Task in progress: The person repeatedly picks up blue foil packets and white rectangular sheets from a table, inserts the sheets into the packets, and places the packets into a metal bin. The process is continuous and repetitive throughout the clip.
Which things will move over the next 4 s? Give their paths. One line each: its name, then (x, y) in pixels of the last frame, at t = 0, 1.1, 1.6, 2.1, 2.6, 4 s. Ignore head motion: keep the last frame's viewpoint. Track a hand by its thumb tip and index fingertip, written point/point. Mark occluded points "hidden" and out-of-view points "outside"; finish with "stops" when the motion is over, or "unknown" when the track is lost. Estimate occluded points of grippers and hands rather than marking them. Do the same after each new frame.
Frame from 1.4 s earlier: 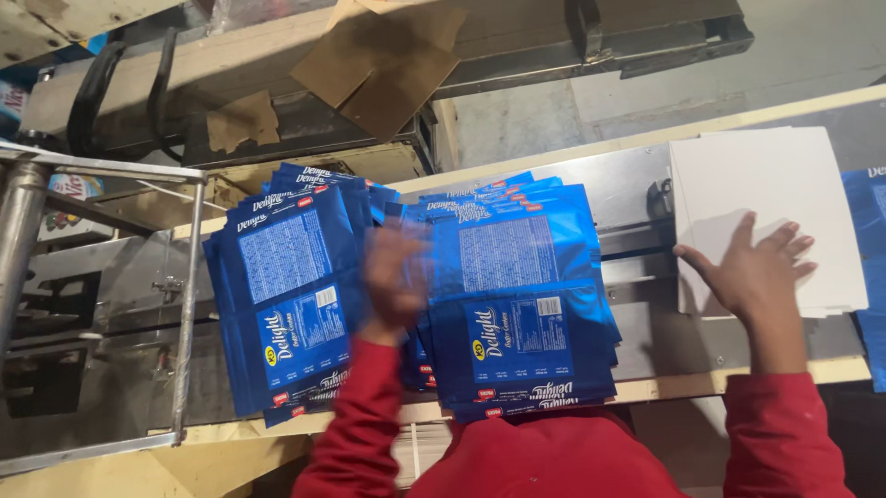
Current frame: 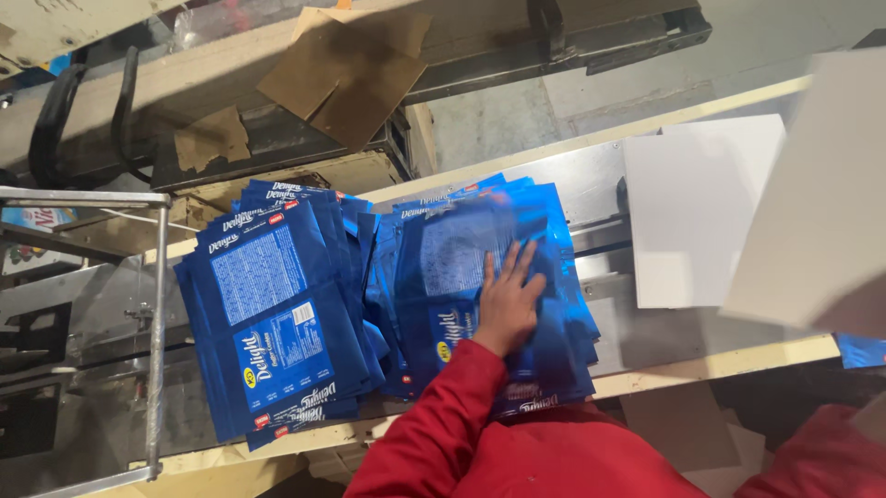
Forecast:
blue foil packet: (478, 293) (513, 302) (212, 279) (269, 317) (269, 317) hidden
blue foil packet: hidden hidden (480, 305) (480, 305) (472, 300) (271, 271)
white rectangular sheet: (709, 214) (709, 214) (709, 214) (741, 218) (702, 248) hidden
left hand: (531, 293)/(536, 289) (523, 308)/(529, 300) (262, 286)/(260, 276) (385, 272)/(383, 267) (529, 282)/(527, 279) (180, 353)/(172, 323)
right hand: outside/(868, 247) (572, 318)/(567, 300) (630, 252)/(681, 201) (735, 248)/(770, 240) (709, 322)/(720, 311) (683, 251)/(712, 225)

